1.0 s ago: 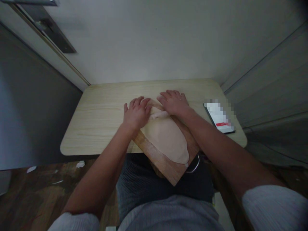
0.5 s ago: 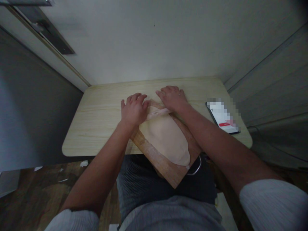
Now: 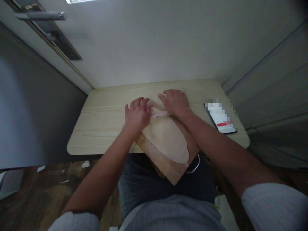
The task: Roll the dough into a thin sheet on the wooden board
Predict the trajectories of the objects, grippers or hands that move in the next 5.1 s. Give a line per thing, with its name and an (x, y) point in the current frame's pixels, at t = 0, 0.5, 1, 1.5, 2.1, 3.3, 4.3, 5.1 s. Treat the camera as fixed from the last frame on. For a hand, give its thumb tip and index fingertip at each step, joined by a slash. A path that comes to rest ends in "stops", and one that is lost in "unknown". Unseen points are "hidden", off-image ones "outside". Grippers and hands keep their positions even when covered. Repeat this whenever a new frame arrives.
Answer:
pale wooden rolling pin: (160, 114) (162, 119) (167, 128) (169, 135) (165, 127) (164, 124) (159, 146) (155, 139)
flat dough sheet: (166, 135) (168, 136) (167, 136) (164, 140) (165, 140) (166, 139) (160, 138) (162, 142)
left hand: (150, 106)/(149, 100) (155, 117)/(153, 107) (165, 137)/(161, 123) (160, 138)/(160, 126) (159, 125)/(156, 112) (159, 120)/(156, 110) (158, 157)/(152, 142) (149, 141)/(145, 128)
right hand: (160, 95)/(164, 94) (166, 105)/(169, 100) (174, 120)/(177, 111) (177, 138)/(179, 125) (170, 117)/(174, 109) (169, 113)/(174, 104) (166, 134)/(167, 121) (155, 121)/(158, 109)

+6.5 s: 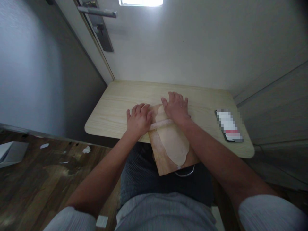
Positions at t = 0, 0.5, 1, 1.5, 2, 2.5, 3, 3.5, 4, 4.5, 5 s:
pale wooden rolling pin: (162, 124) (163, 130) (165, 142) (167, 138) (168, 131) (169, 125) (170, 122) (170, 119) (169, 119) (170, 125) (169, 143)
left hand: (151, 112)/(149, 106) (156, 124)/(154, 115) (158, 144)/(155, 129) (162, 135)/(157, 121) (164, 121)/(160, 109) (166, 113)/(161, 104) (165, 108)/(161, 101) (165, 103)/(160, 98) (165, 103)/(161, 98) (169, 114)/(161, 100) (164, 147)/(161, 132)
right hand: (164, 98)/(169, 93) (170, 114)/(176, 103) (172, 149)/(178, 133) (172, 141)/(179, 127) (174, 127)/(176, 116) (179, 110)/(183, 103) (177, 103)/(182, 101) (177, 96)/(182, 95) (177, 96)/(181, 94) (177, 108)/(185, 100) (176, 151)/(180, 136)

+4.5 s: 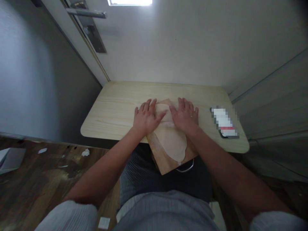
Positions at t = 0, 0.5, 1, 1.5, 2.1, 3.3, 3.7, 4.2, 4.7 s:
pale wooden rolling pin: (166, 124) (165, 142) (164, 132) (164, 124) (165, 139) (164, 125) (164, 131) (169, 121) (168, 126)
flat dough sheet: (169, 133) (168, 131) (167, 133) (170, 134) (166, 128) (169, 136) (167, 132) (169, 134) (167, 135)
left hand: (164, 113)/(156, 100) (160, 147)/(157, 132) (161, 131)/(157, 116) (160, 115)/(156, 104) (161, 148)/(155, 130) (163, 120)/(156, 108) (161, 120)/(158, 110) (153, 117)/(148, 109) (155, 112)/(150, 107)
right hand: (172, 107)/(180, 99) (173, 150)/(176, 135) (170, 124)/(174, 113) (167, 107)/(172, 99) (169, 141)/(175, 126) (169, 111)/(174, 102) (167, 136)/(172, 124) (182, 127)/(181, 122) (180, 130)/(178, 124)

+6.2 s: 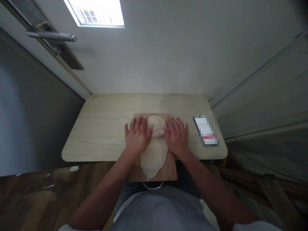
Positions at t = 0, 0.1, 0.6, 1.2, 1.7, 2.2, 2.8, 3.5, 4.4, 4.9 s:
pale wooden rolling pin: (158, 133) (158, 134) (156, 131) (156, 128) (160, 134) (155, 127) (154, 126) (161, 139) (156, 134) (157, 132)
left hand: (151, 128)/(147, 119) (152, 131)/(148, 121) (151, 123)/(146, 114) (151, 121)/(147, 113) (155, 134)/(151, 122) (152, 118)/(147, 109) (151, 116)/(147, 109) (161, 148)/(157, 132) (145, 137)/(144, 131) (152, 115)/(148, 108)
right hand: (166, 128)/(166, 120) (167, 132)/(167, 122) (164, 123)/(166, 115) (162, 118)/(164, 111) (167, 133)/(173, 121) (161, 116)/(165, 109) (160, 115)/(164, 107) (172, 146)/(174, 133) (164, 139)/(167, 134) (164, 117)/(168, 111)

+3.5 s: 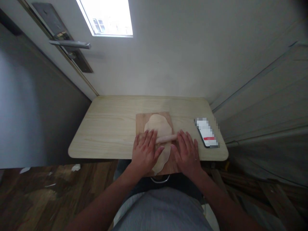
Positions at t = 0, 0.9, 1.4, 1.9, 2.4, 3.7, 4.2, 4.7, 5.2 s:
pale wooden rolling pin: (163, 139) (159, 135) (159, 133) (157, 136) (155, 143) (156, 138) (157, 134) (155, 147) (156, 147)
left hand: (163, 148)/(159, 132) (148, 136)/(147, 131) (154, 116)/(151, 110) (156, 119)/(153, 112) (152, 132)/(149, 121) (152, 126)/(149, 115) (154, 118)/(150, 110) (151, 144)/(149, 132) (152, 143)/(151, 131)
right hand: (174, 146)/(176, 133) (166, 139)/(168, 134) (166, 118)/(170, 113) (165, 123)/(168, 116) (158, 143)/(163, 131) (158, 130)/(165, 120) (162, 120)/(167, 113) (157, 148)/(161, 136) (155, 149)/(159, 137)

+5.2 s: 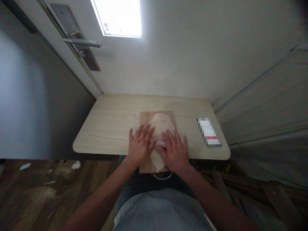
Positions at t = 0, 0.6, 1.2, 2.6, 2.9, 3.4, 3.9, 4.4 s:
pale wooden rolling pin: (159, 143) (183, 130) (194, 134) stops
flat dough sheet: (161, 138) (162, 137) (161, 136) (162, 129) stops
left hand: (155, 140)/(155, 129) (165, 163)/(163, 152) (165, 162)/(164, 163) (155, 137)/(158, 137) (156, 135)/(158, 135) (157, 138)/(159, 139) (154, 142)/(154, 139) (157, 136)/(154, 140)
right hand: (158, 146)/(162, 135) (183, 134)/(184, 131) (179, 145)/(178, 140) (168, 134)/(166, 135) (165, 140)/(163, 134) (164, 141)/(161, 138) (165, 138)/(161, 139) (167, 134)/(163, 133)

